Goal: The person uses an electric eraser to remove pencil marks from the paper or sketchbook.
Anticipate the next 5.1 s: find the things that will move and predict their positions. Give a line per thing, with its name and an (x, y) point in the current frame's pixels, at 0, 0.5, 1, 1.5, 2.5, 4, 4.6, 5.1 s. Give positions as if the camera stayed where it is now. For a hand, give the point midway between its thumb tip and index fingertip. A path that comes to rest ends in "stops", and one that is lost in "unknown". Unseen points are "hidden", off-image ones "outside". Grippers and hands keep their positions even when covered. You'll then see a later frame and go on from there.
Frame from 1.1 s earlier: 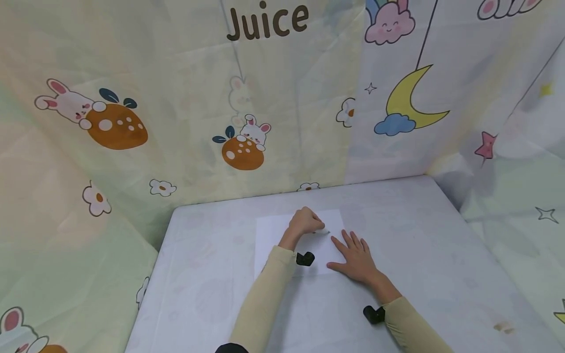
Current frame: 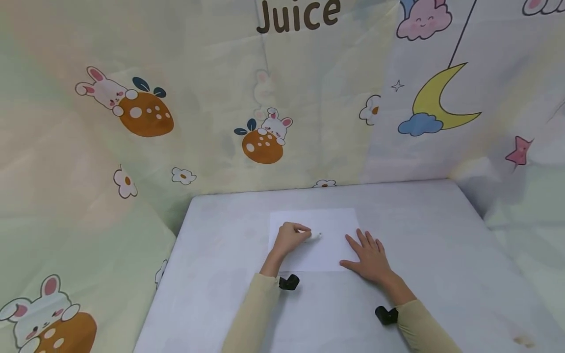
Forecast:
white electric eraser: (312, 235) (276, 249) (279, 246) (281, 246) (283, 247) stops
left hand: (312, 234) (279, 247) (280, 243) (283, 243) (284, 244) (285, 241) stops

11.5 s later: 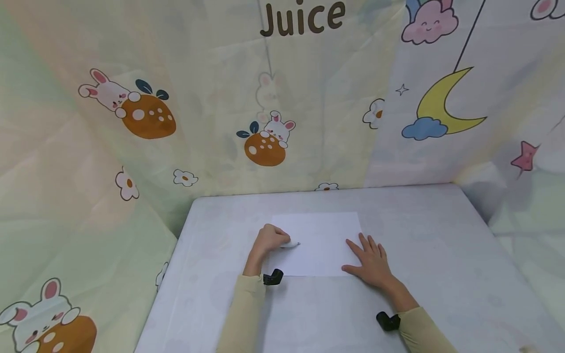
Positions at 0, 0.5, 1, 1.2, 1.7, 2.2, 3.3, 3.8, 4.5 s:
left hand: (290, 241) (294, 241) (295, 241) (294, 241) (292, 240) (295, 238) (301, 237) stops

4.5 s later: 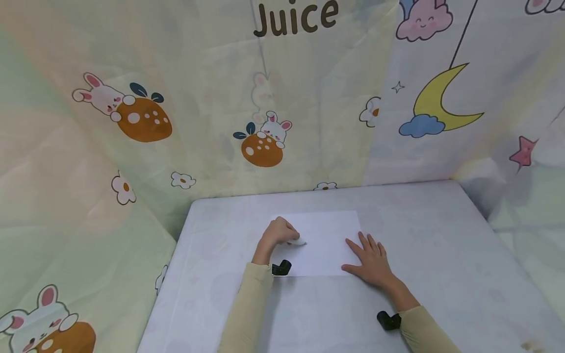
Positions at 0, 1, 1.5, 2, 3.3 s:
white electric eraser: (297, 242) (303, 241) (308, 241) (297, 238) (232, 239)
left hand: (299, 238) (305, 239) (309, 238) (301, 238) (233, 241)

